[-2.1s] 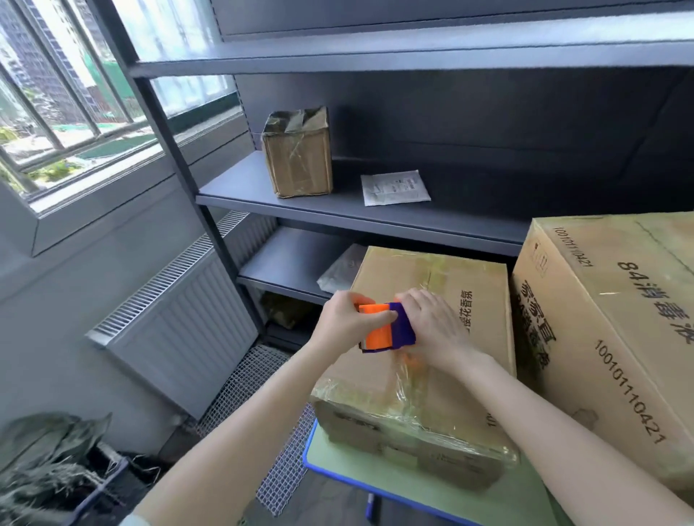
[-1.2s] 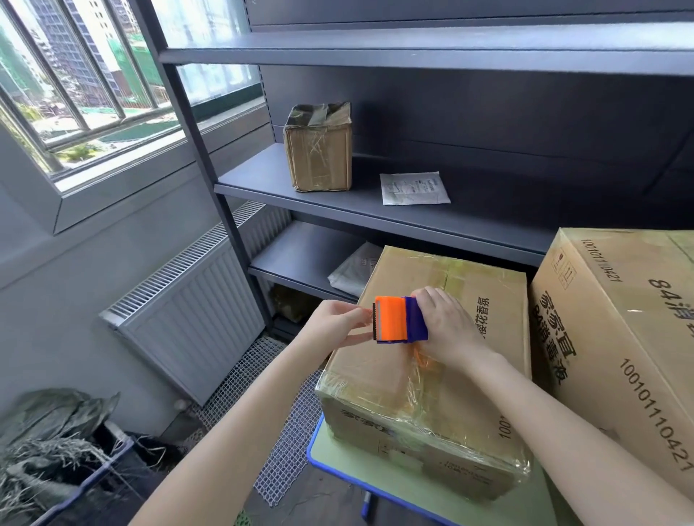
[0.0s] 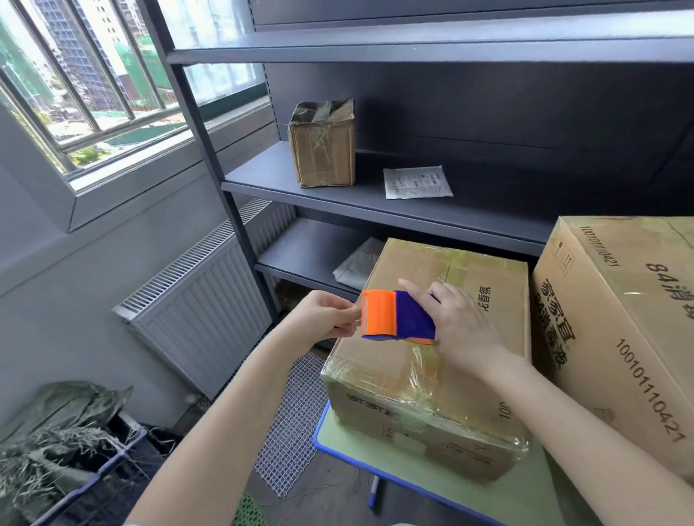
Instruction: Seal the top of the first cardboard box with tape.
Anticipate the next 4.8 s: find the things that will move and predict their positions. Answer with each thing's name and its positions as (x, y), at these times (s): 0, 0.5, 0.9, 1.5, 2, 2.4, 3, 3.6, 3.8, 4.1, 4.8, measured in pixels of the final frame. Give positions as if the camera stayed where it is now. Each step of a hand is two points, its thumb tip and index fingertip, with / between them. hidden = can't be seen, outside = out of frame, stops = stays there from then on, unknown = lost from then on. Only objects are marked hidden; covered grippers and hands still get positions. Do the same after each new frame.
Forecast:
orange and blue tape dispenser: (399, 316) (400, 339) (427, 350) (426, 376) (465, 401) (457, 402) (460, 399) (458, 398) (457, 397) (456, 396) (432, 391)
left hand: (363, 310)/(365, 320) (342, 333)/(345, 339) (304, 299)/(306, 310) (321, 325)/(318, 339) (317, 337)/(312, 353) (316, 345)/(311, 362) (316, 343)/(311, 364) (331, 356)/(312, 381) (329, 364)/(317, 387) (340, 346)/(325, 374) (334, 343)/(332, 360)
right hand: (423, 325)/(403, 279) (421, 348)/(392, 294) (449, 358)/(415, 306) (441, 374)/(415, 324) (487, 390)/(444, 343) (478, 390)/(437, 334) (481, 392)/(446, 336) (478, 389)/(444, 333) (482, 386)/(440, 332) (478, 383)/(435, 333) (449, 370)/(409, 323)

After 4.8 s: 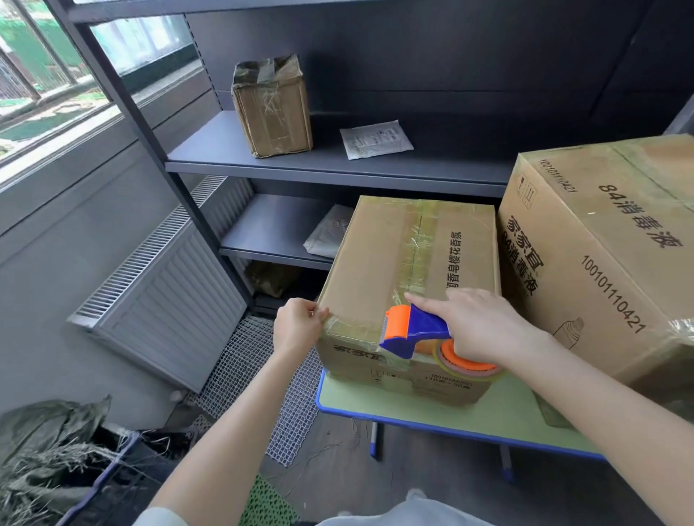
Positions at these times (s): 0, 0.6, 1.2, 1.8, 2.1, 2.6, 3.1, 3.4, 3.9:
orange and blue tape dispenser: (428, 331) (411, 332) (440, 335) (477, 340) (475, 340) (470, 342) (410, 339) (448, 346) (518, 371)
medium cardboard soap box: (414, 293) (395, 292) (401, 296) (401, 296) (401, 296) (401, 296) (378, 283) stops
left hand: (324, 307)/(325, 323) (305, 306)/(297, 305) (309, 310)/(300, 305) (319, 326)/(326, 317) (381, 371)/(363, 333) (412, 375)/(412, 342) (352, 359)/(366, 328) (364, 350)/(367, 328) (357, 347)/(358, 321)
right hand: (441, 309)/(398, 272) (422, 311)/(381, 272) (457, 315)/(406, 277) (485, 328)/(441, 286) (483, 324)/(440, 285) (472, 329)/(435, 287) (426, 320)/(381, 286) (468, 331)/(414, 296) (533, 356)/(482, 314)

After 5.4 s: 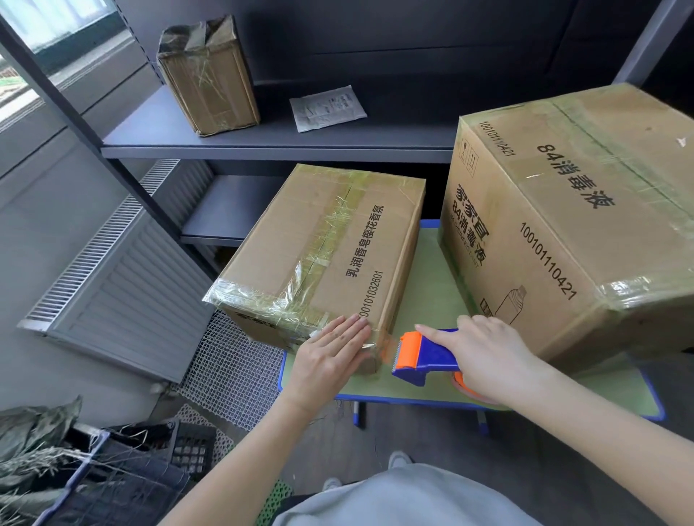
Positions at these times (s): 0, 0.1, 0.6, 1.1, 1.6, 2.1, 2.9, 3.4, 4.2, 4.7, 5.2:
orange and blue tape dispenser: (437, 357) (430, 357) (442, 311) (372, 266) (326, 267) (373, 266) stops
medium cardboard soap box: (325, 264) (325, 264) (325, 264) (325, 264) (325, 264) (346, 265) stops
left hand: (369, 344)/(367, 326) (366, 348)/(369, 326) (383, 336)/(380, 320) (379, 345)/(369, 324) (291, 341)/(297, 311) (338, 341)/(341, 324) (256, 331)/(253, 349) (255, 333)/(237, 349) (303, 329)/(297, 302) (324, 332)/(309, 303) (344, 331)/(341, 310)
right hand: (440, 354)/(411, 302) (442, 348)/(406, 307) (446, 322)/(448, 263) (376, 284)/(380, 222) (338, 301)/(321, 262) (344, 320)/(328, 296) (261, 329)/(248, 306) (270, 336)/(255, 320) (318, 327)/(302, 296) (327, 328)/(311, 298) (388, 330)/(357, 312)

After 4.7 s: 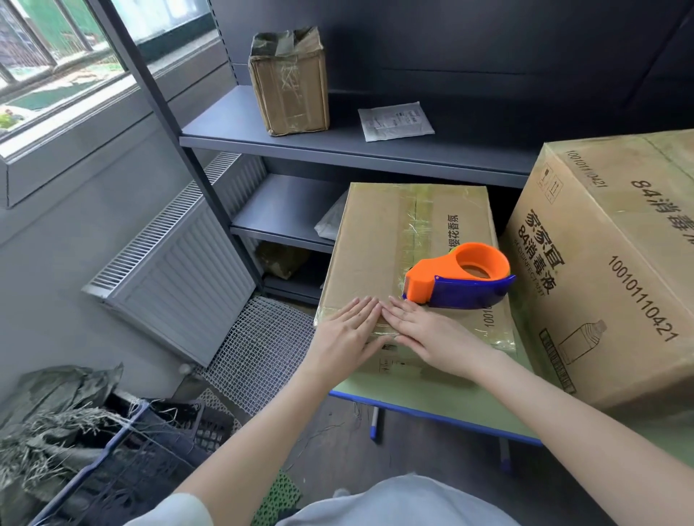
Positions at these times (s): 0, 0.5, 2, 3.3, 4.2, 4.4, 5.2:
medium cardboard soap box: (415, 277) (415, 277) (415, 277) (396, 278) (400, 292) (401, 293) (404, 299)
left hand: (387, 337)/(375, 306) (407, 339)/(406, 317) (504, 361)/(506, 326) (441, 379)/(449, 357) (333, 372)/(338, 333) (360, 362)/(340, 332) (411, 346)/(343, 324)
right hand: (391, 334)/(377, 302) (451, 345)/(422, 322) (507, 349)/(497, 314) (514, 298)/(497, 274) (425, 342)/(425, 299) (442, 334)/(445, 281) (454, 324)/(459, 292)

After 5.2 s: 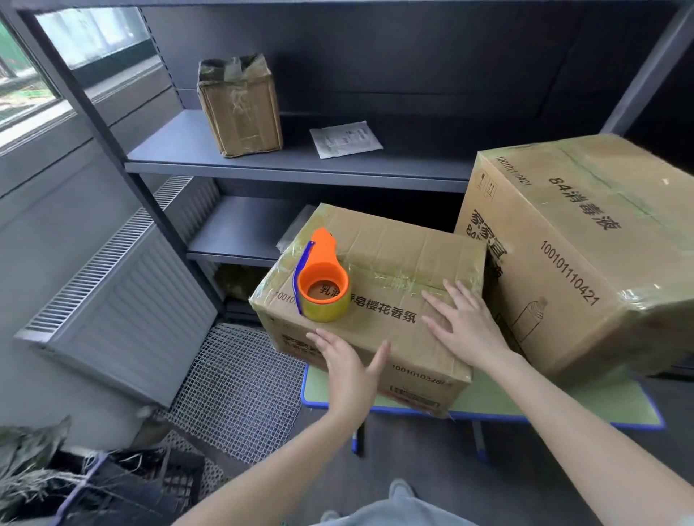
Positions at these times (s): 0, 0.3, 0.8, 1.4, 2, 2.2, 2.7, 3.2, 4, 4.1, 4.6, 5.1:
orange and blue tape dispenser: (321, 280) (321, 280) (321, 280) (321, 280) (381, 201) (390, 195) (400, 195) (424, 179) (499, 193) (493, 197) (435, 217) (432, 223)
medium cardboard soap box: (374, 300) (379, 293) (389, 293) (399, 294) stops
left hand: (386, 342)/(319, 330) (349, 317)/(297, 297) (403, 356)/(343, 305) (342, 352)/(341, 294) (367, 230)/(359, 213) (376, 224)/(385, 192) (371, 235)/(377, 184) (396, 221)/(391, 204) (417, 266)/(423, 265) (413, 269)/(422, 269) (385, 267)/(383, 269) (342, 240)/(360, 278)
right hand: (422, 316)/(423, 287) (400, 329)/(407, 296) (425, 309)/(422, 282) (404, 328)/(417, 301) (413, 313)/(407, 293) (420, 310)/(408, 291) (426, 298)/(411, 286) (423, 284)/(411, 277) (444, 243)/(393, 260) (449, 249)/(390, 272) (425, 259)/(382, 275) (415, 275)/(386, 284)

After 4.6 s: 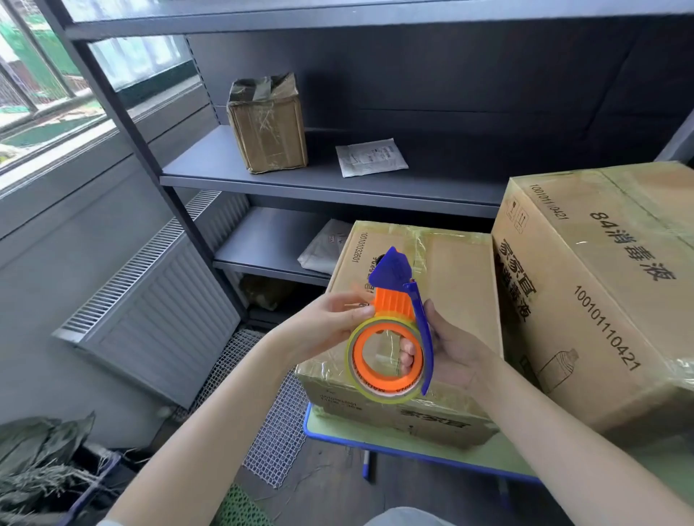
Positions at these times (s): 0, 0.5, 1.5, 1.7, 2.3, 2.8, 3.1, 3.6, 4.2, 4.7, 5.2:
orange and blue tape dispenser: (391, 328) (388, 337) (394, 352) (389, 362) (387, 353) (421, 386) (414, 389) (365, 395) (366, 396) (362, 362) (380, 383)
left hand: (385, 314)/(388, 310) (346, 276)/(362, 319) (357, 305)/(359, 326) (355, 307)/(358, 328) (336, 286)/(338, 309) (312, 281)/(313, 303) (307, 311)/(307, 331) (276, 334)/(279, 354) (280, 333)/(283, 354) (269, 332)/(276, 353) (287, 340)/(289, 360)
right hand: (428, 312)/(383, 320) (416, 326)/(388, 329) (406, 325)/(379, 345) (391, 342)/(369, 379) (401, 360)/(395, 366) (412, 399)/(419, 397) (396, 395)/(413, 380) (345, 403)/(357, 342) (389, 421)/(383, 373) (375, 368)/(369, 311) (402, 377)/(371, 320)

